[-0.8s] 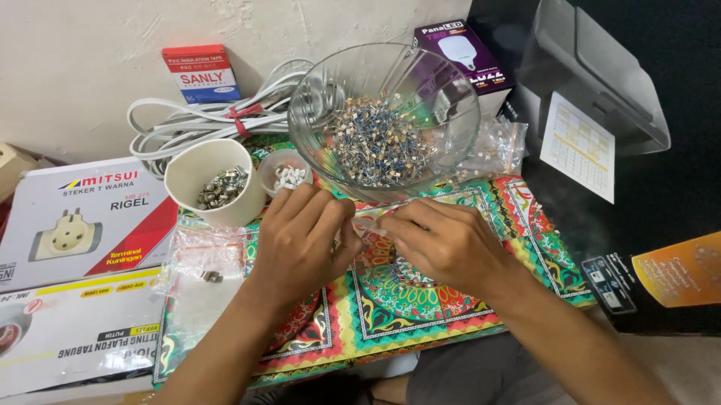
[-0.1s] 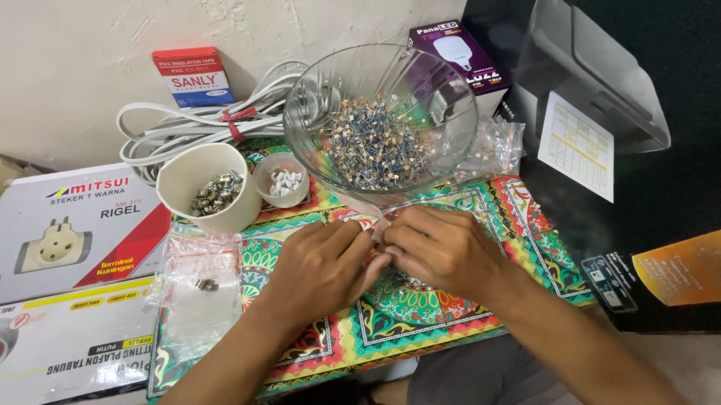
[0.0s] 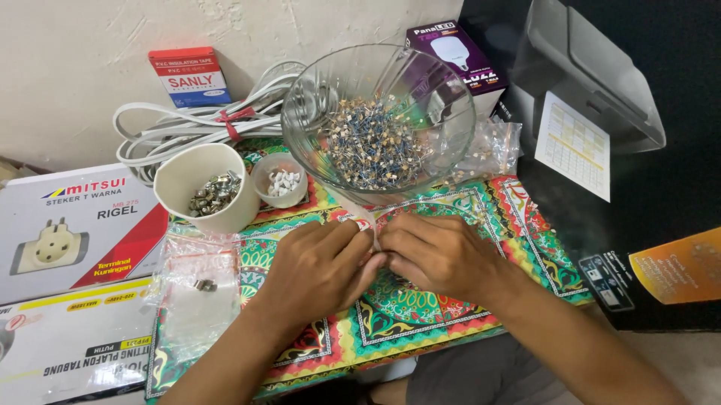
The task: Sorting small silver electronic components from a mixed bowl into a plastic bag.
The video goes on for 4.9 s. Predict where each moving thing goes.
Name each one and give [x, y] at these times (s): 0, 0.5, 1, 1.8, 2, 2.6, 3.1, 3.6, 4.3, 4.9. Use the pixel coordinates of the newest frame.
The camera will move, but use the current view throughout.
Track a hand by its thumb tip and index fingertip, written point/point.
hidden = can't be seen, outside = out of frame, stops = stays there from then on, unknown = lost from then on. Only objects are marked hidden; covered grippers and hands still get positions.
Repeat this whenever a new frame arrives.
small clear plastic bag: [368, 225] [375, 236] [370, 238] [374, 244] [374, 244] [380, 246] [385, 252] [382, 244] [370, 243] [365, 238]
left hand: [380, 253]/[365, 247] [380, 250]/[363, 263] [377, 250]/[364, 265] [396, 255]/[382, 204] [396, 254]/[382, 203] [397, 256]/[389, 213] [403, 278]/[390, 220] [396, 261]/[381, 222] [390, 257]/[383, 211] [372, 242]/[365, 210]
right hand: [378, 250]/[378, 253] [383, 253]/[389, 256] [384, 252]/[396, 261] [398, 235]/[389, 235] [405, 234]/[385, 234] [395, 242]/[402, 249] [386, 256]/[411, 250] [398, 246]/[381, 255] [384, 264]/[370, 246] [402, 261]/[397, 252]

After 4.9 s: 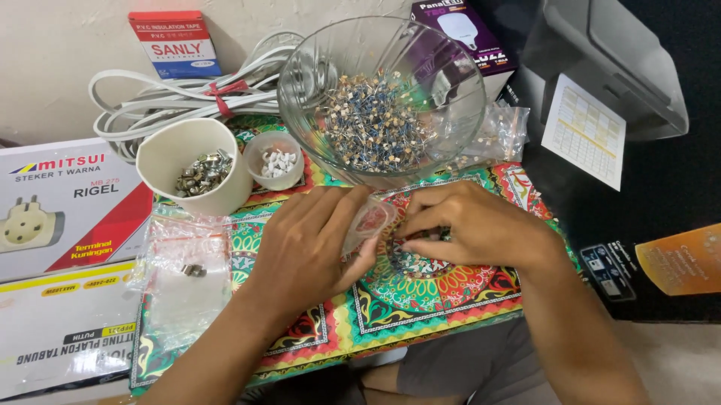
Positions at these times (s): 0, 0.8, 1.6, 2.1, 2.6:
left hand: [375, 229]/[369, 194] [367, 227]/[360, 192] [391, 244]/[374, 193] [381, 231]/[362, 190] [376, 228]/[360, 186]
right hand: [405, 248]/[399, 239] [427, 215]/[431, 220] [410, 203]/[418, 199] [406, 240]/[400, 235] [414, 225]/[418, 230]

